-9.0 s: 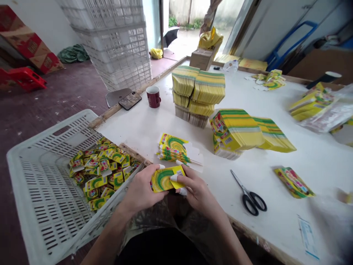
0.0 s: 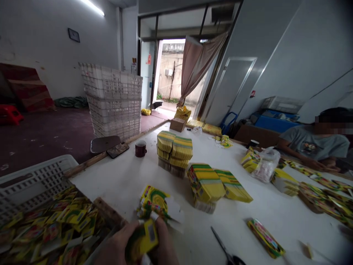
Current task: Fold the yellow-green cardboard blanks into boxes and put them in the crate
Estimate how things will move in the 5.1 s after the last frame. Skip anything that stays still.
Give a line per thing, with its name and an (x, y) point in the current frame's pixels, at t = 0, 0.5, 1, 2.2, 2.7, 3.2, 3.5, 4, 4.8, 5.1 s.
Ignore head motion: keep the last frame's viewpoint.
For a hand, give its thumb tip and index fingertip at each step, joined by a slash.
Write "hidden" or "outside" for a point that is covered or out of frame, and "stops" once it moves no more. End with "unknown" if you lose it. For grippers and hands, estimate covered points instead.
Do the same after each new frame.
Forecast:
yellow-green cardboard box: (156, 200) (157, 199) (137, 220) (150, 238) (154, 246) (142, 248) (147, 243) (120, 223) (69, 234) (69, 234)
yellow-green cardboard box: hidden hidden (156, 198) (156, 198) (156, 198) (156, 198) (156, 198) (156, 198) (120, 237) (140, 229)
right hand: (148, 244)/(151, 217) (170, 215)/(168, 200) (148, 240)/(154, 212) (162, 231)/(160, 212) (150, 249)/(149, 221) (155, 256)/(148, 229) (154, 259)/(150, 239) (155, 232)/(163, 205) outside/(137, 228) (146, 245)/(146, 235)

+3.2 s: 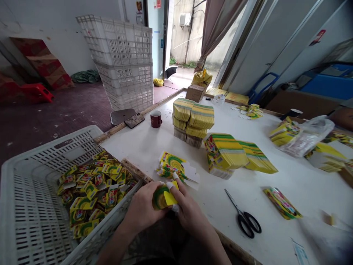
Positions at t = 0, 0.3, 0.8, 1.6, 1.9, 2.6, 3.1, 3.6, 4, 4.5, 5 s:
yellow-green cardboard box: (164, 197) (168, 194) (145, 178) (107, 181) (107, 181) (107, 181) (107, 181) (107, 181) (107, 181) hidden hidden
yellow-green cardboard box: (174, 163) (174, 163) (174, 163) (146, 187) (162, 184) (174, 200) (172, 193) (168, 195) (165, 193) (131, 191) (94, 189)
left hand: (166, 205)/(165, 186) (168, 205)/(167, 183) (149, 187)/(142, 173) (140, 181)/(153, 179) unknown
right hand: (175, 203)/(168, 184) (175, 205)/(171, 192) (174, 187)/(182, 168) (153, 211)/(159, 183) (168, 195)/(167, 188) (181, 191)/(187, 174) (177, 195)/(173, 178) (173, 205)/(170, 196) (168, 199)/(170, 178) (185, 175)/(183, 164) (183, 179)/(183, 166)

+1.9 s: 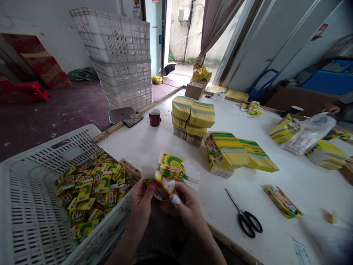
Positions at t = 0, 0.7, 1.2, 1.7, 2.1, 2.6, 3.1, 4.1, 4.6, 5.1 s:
yellow-green cardboard box: (160, 185) (173, 202) (171, 194) (167, 197) (164, 195) (129, 194) (89, 193) stops
yellow-green cardboard box: (174, 164) (174, 164) (174, 164) (174, 164) (174, 164) (173, 163) (173, 164) (148, 189) (163, 192) (174, 203)
right hand: (166, 197)/(166, 190) (180, 192)/(186, 174) (176, 196)/(172, 179) (172, 207)/(168, 197) (167, 201)/(169, 179) (184, 175)/(182, 163) (182, 179)/(181, 166) (152, 213)/(157, 192) (179, 194)/(166, 194) (174, 191)/(168, 179)

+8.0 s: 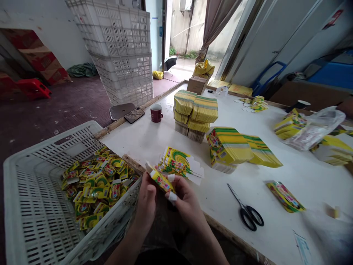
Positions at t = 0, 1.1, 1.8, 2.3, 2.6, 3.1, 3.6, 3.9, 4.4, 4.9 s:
yellow-green cardboard box: (162, 181) (175, 195) (175, 188) (173, 185) (173, 185) (174, 186) (173, 189) (172, 185) (174, 190) (166, 189)
left hand: (153, 181)/(157, 173) (173, 205)/(176, 186) (168, 193)/(172, 181) (169, 194)/(166, 174) (164, 189)/(170, 179) (167, 186)/(172, 181) (168, 189)/(168, 181) (169, 193)/(165, 174) (172, 200)/(173, 178) (165, 197)/(165, 179)
right hand: (164, 194)/(166, 180) (183, 181)/(166, 180) (179, 187)/(178, 186) (185, 189)/(181, 187) (178, 186)/(177, 183) (180, 184)/(179, 183) (182, 188)/(180, 191) (179, 190)/(179, 187) (172, 193)/(170, 175) (176, 195)/(172, 175)

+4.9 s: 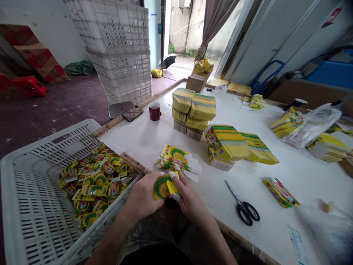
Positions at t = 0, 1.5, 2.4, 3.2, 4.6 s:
yellow-green cardboard box: (164, 186) (167, 178) (166, 185) (172, 187) (172, 189)
left hand: (163, 194)/(163, 176) (161, 179)/(149, 164) unknown
right hand: (174, 192)/(170, 172) (176, 189)/(175, 179) (170, 193)/(173, 171) (178, 181)/(183, 167) (175, 194)/(176, 170)

